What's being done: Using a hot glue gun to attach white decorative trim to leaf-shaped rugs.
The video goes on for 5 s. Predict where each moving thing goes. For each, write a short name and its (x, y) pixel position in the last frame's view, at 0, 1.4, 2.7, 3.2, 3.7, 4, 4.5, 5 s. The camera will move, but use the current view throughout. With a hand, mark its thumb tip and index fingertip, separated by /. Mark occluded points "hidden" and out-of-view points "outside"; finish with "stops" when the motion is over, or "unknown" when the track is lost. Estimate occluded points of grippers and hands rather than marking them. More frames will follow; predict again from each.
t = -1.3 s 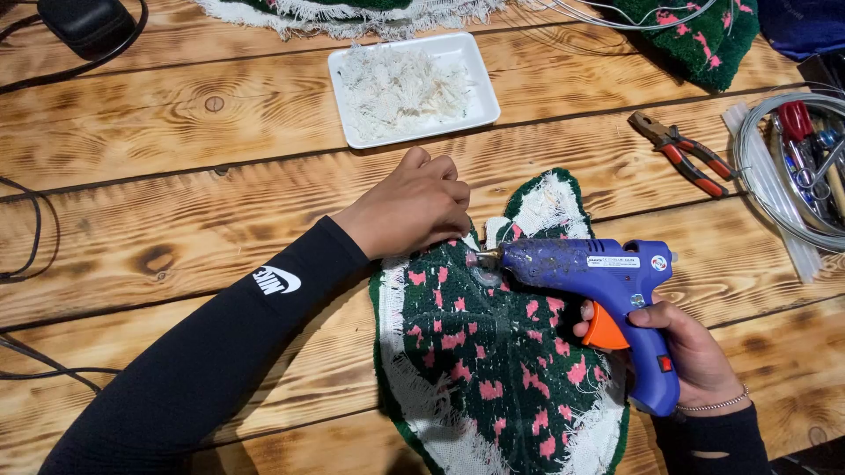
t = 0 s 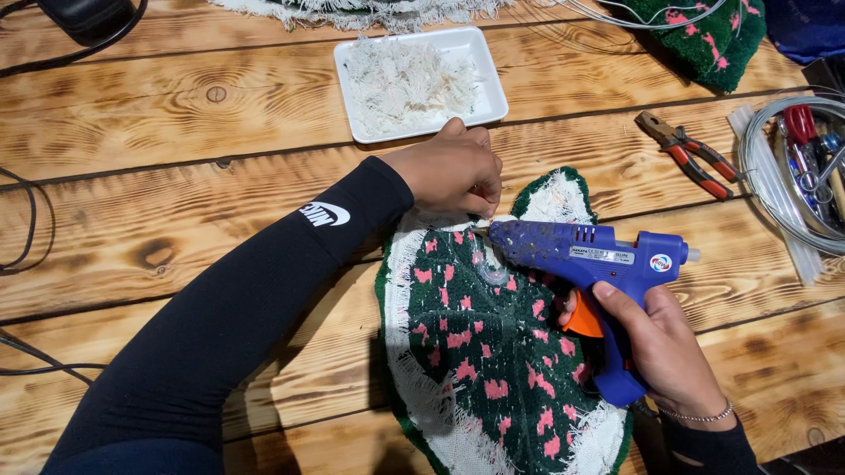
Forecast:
blue hot glue gun: (605, 269) (602, 278) (613, 293) stops
left hand: (490, 223)/(481, 216) (488, 223)/(479, 216) (462, 242)/(460, 233) (446, 253)/(432, 244) (462, 273)/(469, 234) (454, 281)/(461, 241) (444, 272)/(452, 245) (443, 276)/(445, 234)
right hand: (602, 287)/(588, 279) (595, 304)/(594, 284) (616, 314)/(588, 309) (634, 306)/(592, 311) (638, 304)/(597, 309) stops

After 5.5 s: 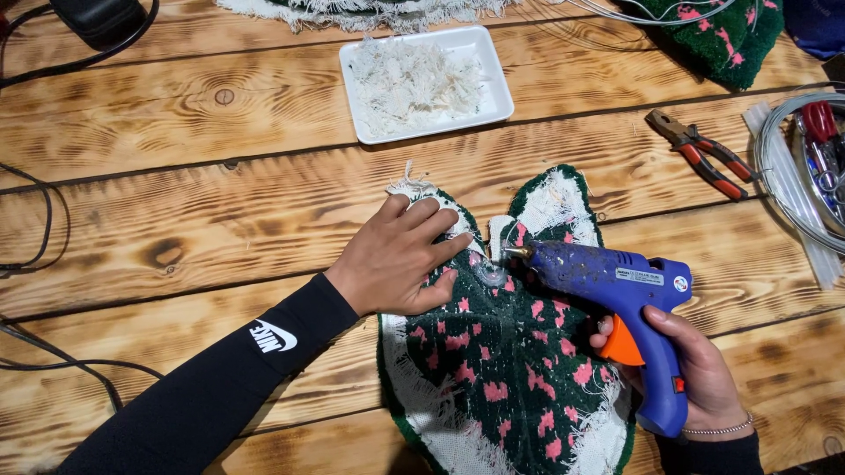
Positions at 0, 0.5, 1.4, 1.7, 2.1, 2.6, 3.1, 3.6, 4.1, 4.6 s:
blue hot glue gun: (627, 290) (623, 291) (625, 292) (620, 292) (626, 295) (629, 298) (618, 303) (603, 326) (586, 326) (571, 333)
left hand: (451, 277)/(460, 233) (446, 273)/(458, 239) (446, 279)/(461, 249) (439, 272)/(456, 249) (470, 262)/(476, 242) (472, 262)/(474, 243) (477, 249)/(481, 236) (477, 234)/(477, 230) (487, 230)/(497, 217) (488, 232)/(494, 220)
right hand: (652, 308)/(609, 307) (647, 308)/(604, 310) (648, 309)/(607, 314) (642, 310)/(601, 315) (651, 313)/(607, 313) (654, 317)/(610, 315) (628, 327)/(596, 322) (597, 352)/(586, 330) (570, 361)/(582, 323) (559, 366)/(579, 320)

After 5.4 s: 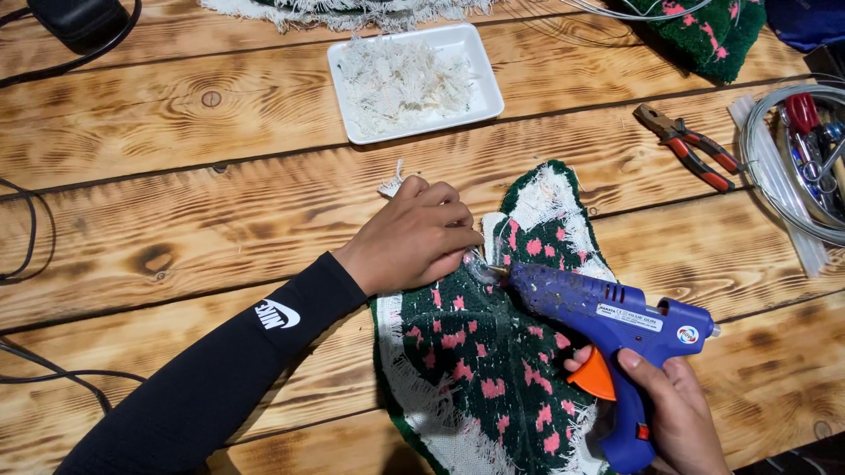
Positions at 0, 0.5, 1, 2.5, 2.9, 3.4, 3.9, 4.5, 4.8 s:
blue hot glue gun: (614, 327) (617, 325) (616, 325) (619, 324) (620, 325) (620, 323) (619, 320) (624, 290) (614, 260)
left hand: (461, 259)/(477, 244) (442, 265)/(461, 249) (436, 273)/(456, 246) (434, 274)/(453, 251) (434, 275)/(460, 247) (434, 268)/(445, 241) (434, 263)/(442, 237) (436, 276)/(440, 233) (438, 278)/(440, 238)
right hand: (623, 353)/(592, 340) (625, 350)/(595, 329) (628, 349)/(598, 330) (630, 350)/(603, 331) (631, 350)/(606, 327) (630, 347)/(596, 341) (629, 342)/(594, 341) (647, 304)/(606, 308) (637, 269)/(599, 278)

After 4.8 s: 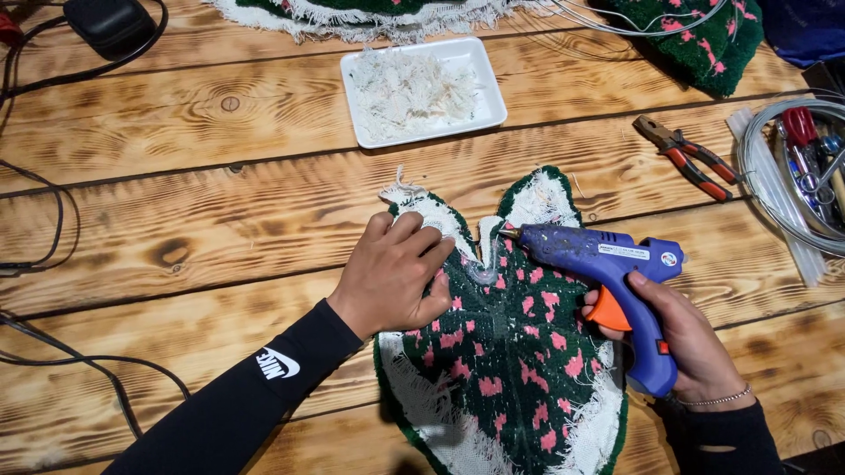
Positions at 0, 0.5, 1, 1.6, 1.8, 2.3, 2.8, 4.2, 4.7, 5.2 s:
left hand: (440, 281)/(443, 243) (434, 282)/(437, 249) (440, 283)/(441, 244) (435, 277)/(440, 243) (435, 272)/(440, 233) (431, 263)/(437, 226) (434, 262)/(434, 225) (425, 257)/(433, 218) (424, 255)/(423, 207) (424, 254)/(423, 205)
right hand: (634, 276)/(598, 284) (627, 274)/(613, 296) (625, 285)/(668, 303) (476, 232)/(476, 216) (462, 275)/(463, 257) (455, 286)/(458, 241) (444, 269)/(453, 224) (434, 270)/(447, 219) (442, 261)/(445, 213) (452, 246)/(454, 204)

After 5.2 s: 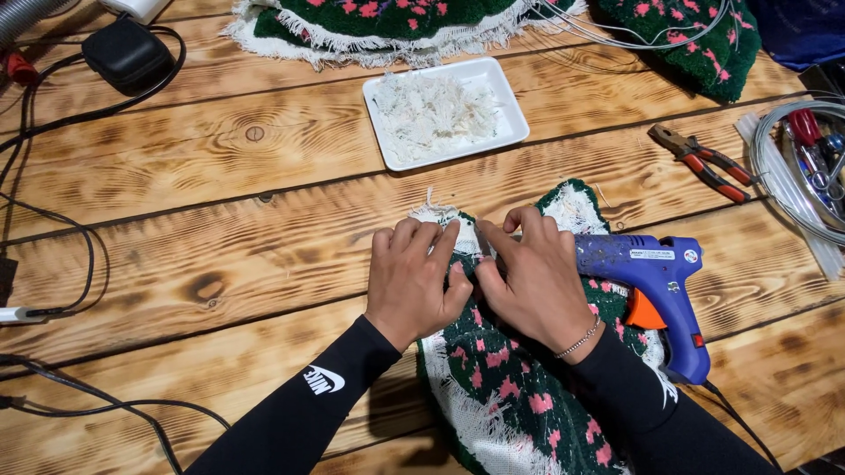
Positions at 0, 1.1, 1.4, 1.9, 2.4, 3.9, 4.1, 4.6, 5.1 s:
left hand: (457, 271)/(451, 223) (459, 272)/(449, 233) (458, 274)/(448, 233) (460, 273)/(451, 227) (460, 273)/(451, 231) (467, 282)/(475, 239) (464, 281)/(471, 240) (463, 285)/(472, 245) (461, 287)/(466, 241)
right hand: (485, 262)/(482, 220) (473, 269)/(468, 230) (472, 259)/(463, 226) (476, 259)/(464, 228) (477, 258)/(461, 230) (536, 282)/(529, 253) (541, 290)/(535, 257) (572, 266)/(570, 237) (580, 259)/(579, 232)

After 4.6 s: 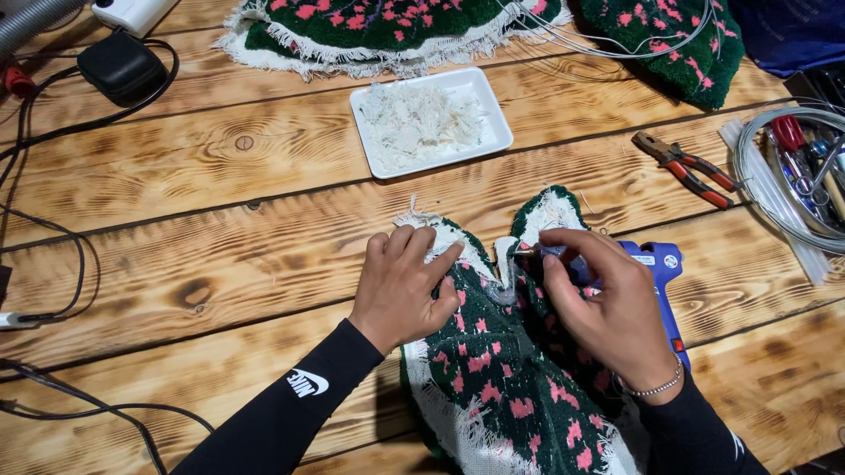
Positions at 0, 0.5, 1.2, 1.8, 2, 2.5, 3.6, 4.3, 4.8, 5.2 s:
green and pink leaf rug with white fringe: (520, 354) (519, 355) (516, 356) (516, 356) (515, 357) (516, 367) stops
left hand: (446, 286)/(456, 247) (444, 288)/(450, 243) (441, 288)/(444, 244) (443, 289)/(449, 242) (444, 290)/(450, 244) (442, 290)/(448, 249) (464, 268)/(454, 261) stops
right hand: (547, 266)/(546, 238) (556, 259)/(556, 233) (552, 263)/(553, 236) (514, 240)/(506, 219) (510, 233)/(501, 214) (498, 228)/(486, 211) (508, 234)/(499, 216) stops

